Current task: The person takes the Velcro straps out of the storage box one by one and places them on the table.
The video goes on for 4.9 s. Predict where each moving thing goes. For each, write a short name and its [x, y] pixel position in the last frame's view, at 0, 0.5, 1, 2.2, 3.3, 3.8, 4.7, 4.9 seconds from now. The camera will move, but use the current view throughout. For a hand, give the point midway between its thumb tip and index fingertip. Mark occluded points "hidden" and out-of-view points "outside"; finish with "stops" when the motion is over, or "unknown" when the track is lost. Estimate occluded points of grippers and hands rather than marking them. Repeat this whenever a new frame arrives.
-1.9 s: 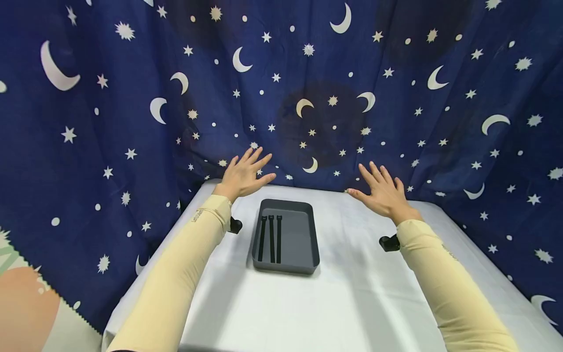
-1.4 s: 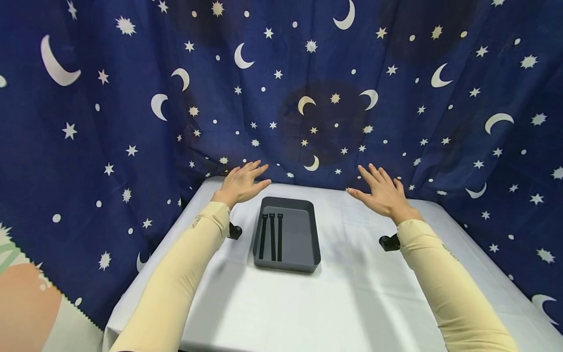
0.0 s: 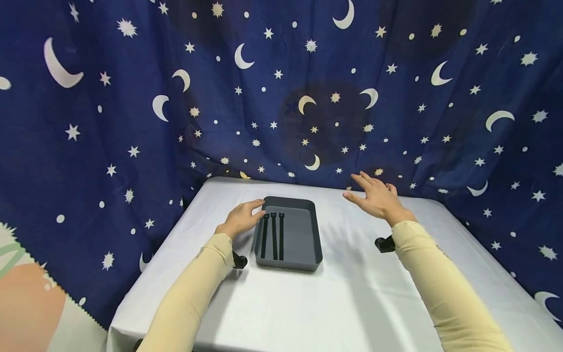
left hand: [273, 206] [275, 213] [274, 218] stops
right hand: [358, 184] [357, 186] [353, 188] [341, 195] [324, 199] [319, 203] [308, 212] [306, 214]

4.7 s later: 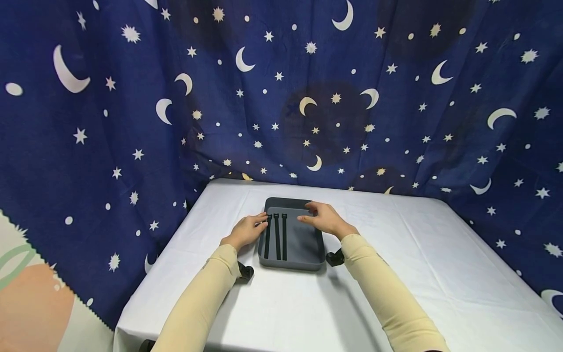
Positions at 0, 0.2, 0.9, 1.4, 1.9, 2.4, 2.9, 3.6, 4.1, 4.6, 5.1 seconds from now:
right hand: [311, 212] [309, 214] [303, 222] [301, 227] [299, 235] [296, 240] [295, 242] [295, 242] [299, 238] stops

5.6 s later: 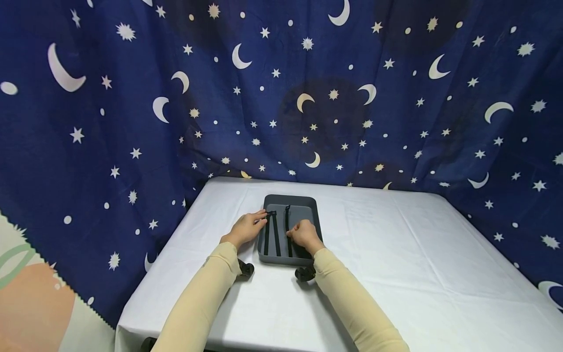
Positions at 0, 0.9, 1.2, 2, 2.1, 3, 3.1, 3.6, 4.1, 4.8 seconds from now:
black Velcro strap: [288, 232] [290, 231] [291, 231] [297, 228] [298, 227] [309, 225] [310, 225] [315, 224] [321, 223] [325, 227]
right hand: [299, 236] [300, 236] [301, 234] [306, 228] [307, 226] [317, 221] [318, 220] [322, 219] [329, 221] [334, 225]

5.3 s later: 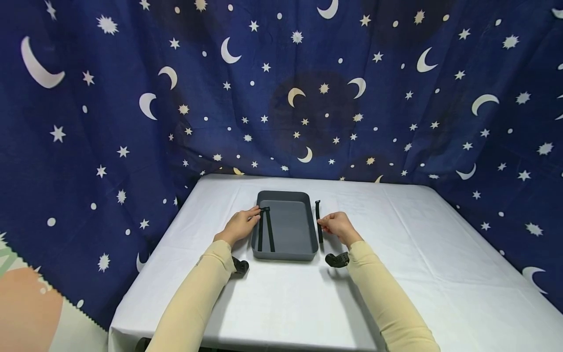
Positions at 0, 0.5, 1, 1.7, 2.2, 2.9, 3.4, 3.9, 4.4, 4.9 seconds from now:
right hand: [328, 224] [328, 229] [327, 231] [329, 233] [329, 233] [331, 231] [324, 212] [309, 212] [302, 214] [296, 221]

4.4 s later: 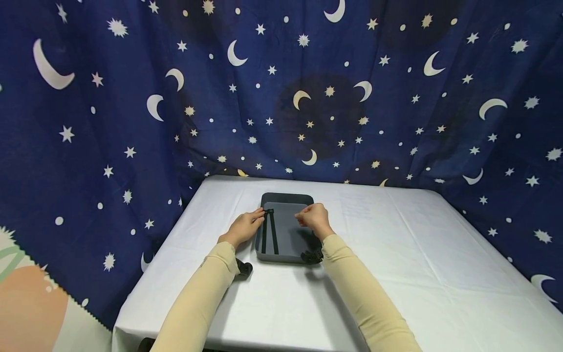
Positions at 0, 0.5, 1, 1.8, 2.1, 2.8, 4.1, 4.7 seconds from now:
right hand: [306, 217] [300, 224] [293, 228] [287, 235] [285, 236] [285, 237] [291, 231] [290, 233]

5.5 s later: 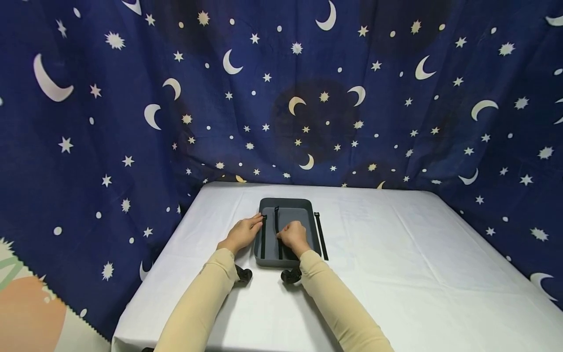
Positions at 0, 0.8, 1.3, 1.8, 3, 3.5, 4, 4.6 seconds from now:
black Velcro strap: [278, 233] [281, 232] [286, 230] [289, 229] [299, 228] [302, 227] [306, 228] [309, 227]
right hand: [288, 237] [291, 234] [295, 230] [298, 228] [307, 224] [311, 222] [314, 222] [318, 221]

